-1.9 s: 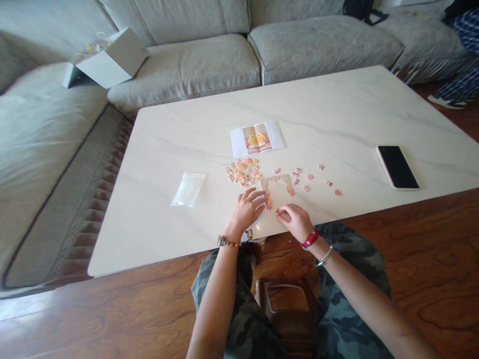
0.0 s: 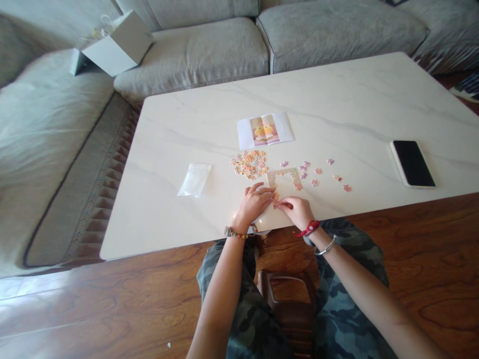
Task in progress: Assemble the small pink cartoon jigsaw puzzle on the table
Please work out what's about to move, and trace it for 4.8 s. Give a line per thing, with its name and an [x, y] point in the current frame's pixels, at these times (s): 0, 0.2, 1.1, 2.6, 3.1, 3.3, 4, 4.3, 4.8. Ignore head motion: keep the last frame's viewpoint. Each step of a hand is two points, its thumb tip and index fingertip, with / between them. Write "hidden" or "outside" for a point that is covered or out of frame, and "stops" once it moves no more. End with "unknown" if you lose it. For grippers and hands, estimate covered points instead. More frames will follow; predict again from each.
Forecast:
pink and cream puzzle piece: [338, 178] [338, 178] [338, 178] [324, 183] [281, 204] [278, 206] [278, 203] [278, 203] [289, 195]
left hand: [272, 200]/[276, 196] [273, 201]/[276, 196] [272, 199]/[276, 196] [285, 190]/[289, 184] [270, 202]/[275, 196] [272, 204]/[277, 199] stops
right hand: [279, 205]/[277, 208] [279, 205]/[277, 207] [281, 208]/[281, 208] [324, 186]/[322, 185] [281, 205]/[280, 206] [280, 205]/[280, 206] [281, 203]/[280, 206] [281, 203]/[280, 206] [289, 196]/[289, 197]

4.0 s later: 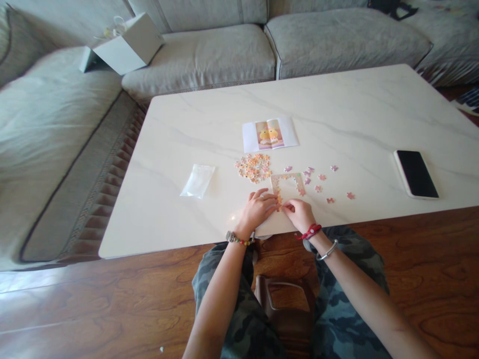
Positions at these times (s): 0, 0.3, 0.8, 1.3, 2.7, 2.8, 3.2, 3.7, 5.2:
pink and cream puzzle piece: [281, 207] [281, 207] [293, 200] [349, 192] [301, 204] [295, 208] [283, 210] [281, 209] [309, 196]
left hand: [277, 207]/[279, 205] [277, 206]/[279, 205] [277, 205]/[279, 203] [305, 204]/[307, 199] [279, 197]/[282, 195] [277, 199]/[280, 196] [272, 208]/[278, 203] [277, 209]/[282, 205] [281, 204]/[282, 201]
right hand: [284, 208]/[282, 210] [284, 208]/[283, 211] [292, 201]/[292, 202] [346, 192]/[345, 191] [301, 205]/[298, 200] [295, 208]/[294, 205] [285, 208]/[280, 202] [285, 216]/[280, 211] [310, 197]/[312, 192]

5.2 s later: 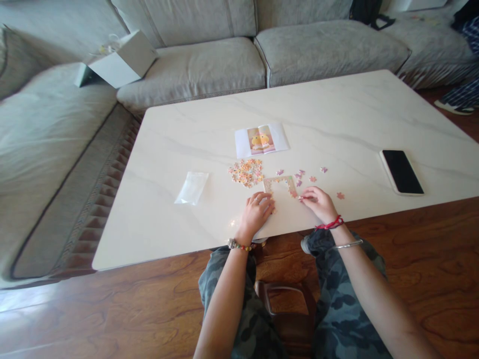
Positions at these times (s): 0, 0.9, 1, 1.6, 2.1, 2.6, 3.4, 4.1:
left hand: [273, 207]/[275, 204] [273, 207]/[276, 204] [273, 207]/[276, 204] [274, 207]/[276, 204] [273, 206]/[276, 203] [274, 208]/[277, 205] [276, 188]/[280, 184] [279, 207]/[282, 202]
right hand: [301, 199]/[303, 193] [297, 203]/[295, 197] [297, 202]/[295, 200] [297, 200]/[294, 201] [302, 198]/[299, 200] [299, 200]/[296, 202] [293, 169]/[291, 171] [300, 202]/[298, 202]

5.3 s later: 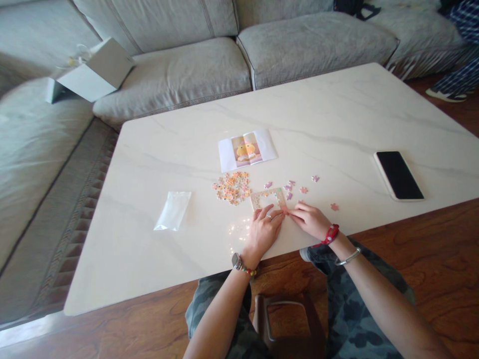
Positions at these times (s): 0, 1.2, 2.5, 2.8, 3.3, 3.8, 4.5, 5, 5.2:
coral pink puzzle piece: [335, 206] [335, 206] [280, 222] [283, 214] [291, 215] [291, 216] [285, 212] stops
left hand: [281, 223]/[286, 217] [256, 224]/[262, 222] [278, 231]/[280, 226] [281, 219]/[284, 221] [277, 222]/[281, 215] [279, 223]/[282, 216] stops
right hand: [292, 215]/[285, 214] [339, 207]/[339, 201] [282, 227]/[279, 228] [286, 221]/[284, 215] [295, 214]/[293, 213] [294, 212]/[289, 204] [290, 212]/[288, 203] [289, 213]/[288, 199] [291, 216]/[286, 204]

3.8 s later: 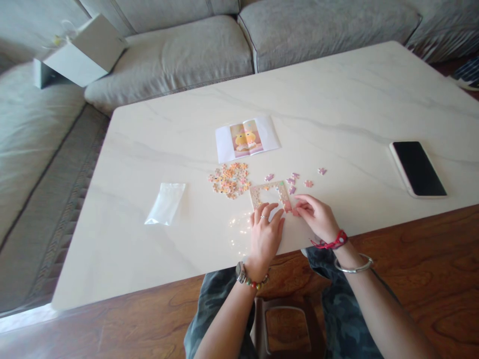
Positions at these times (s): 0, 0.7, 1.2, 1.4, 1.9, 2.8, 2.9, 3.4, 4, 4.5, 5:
coral pink puzzle piece: [295, 211] [288, 207] [288, 208] [287, 208] [277, 225] [285, 227] [294, 221] [289, 215] stops
left hand: [281, 219]/[285, 212] [283, 219]/[288, 211] [284, 221]/[288, 213] [283, 220]/[286, 213] [255, 213]/[258, 206] [256, 222]/[255, 206] [256, 221]/[255, 206] [263, 219]/[264, 210] [258, 218]/[259, 204] [257, 218]/[257, 204] [256, 215]/[256, 201]
right hand: [298, 208]/[292, 198] [293, 208]/[291, 198] [293, 208]/[291, 193] [294, 211]/[289, 199] [282, 229]/[272, 220] [289, 228]/[288, 227] [297, 222]/[296, 221] [293, 217]/[290, 215] [293, 219]/[287, 216] [298, 214]/[291, 210] [307, 204]/[304, 197]

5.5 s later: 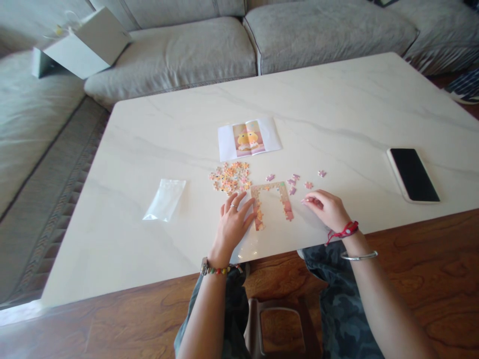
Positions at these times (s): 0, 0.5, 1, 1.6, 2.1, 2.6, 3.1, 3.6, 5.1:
light pink puzzle piece: [305, 199] [308, 196] [309, 199] [308, 198] [308, 197] [309, 197] [309, 185] [313, 190] [288, 202]
left hand: [254, 213]/[254, 201] [253, 213]/[253, 201] [253, 214]/[253, 202] [253, 213]/[253, 201] [253, 213]/[253, 201] [253, 213]/[253, 201] [250, 205]/[253, 190] [251, 205]/[256, 192] [272, 210]/[288, 204]
right hand: [307, 203]/[306, 204] [310, 199]/[312, 192] [309, 200]/[308, 197] [308, 200]/[308, 198] [309, 198]/[309, 196] [311, 197]/[309, 194] [317, 185]/[316, 180] [313, 190]/[310, 186] [292, 209]/[284, 209]

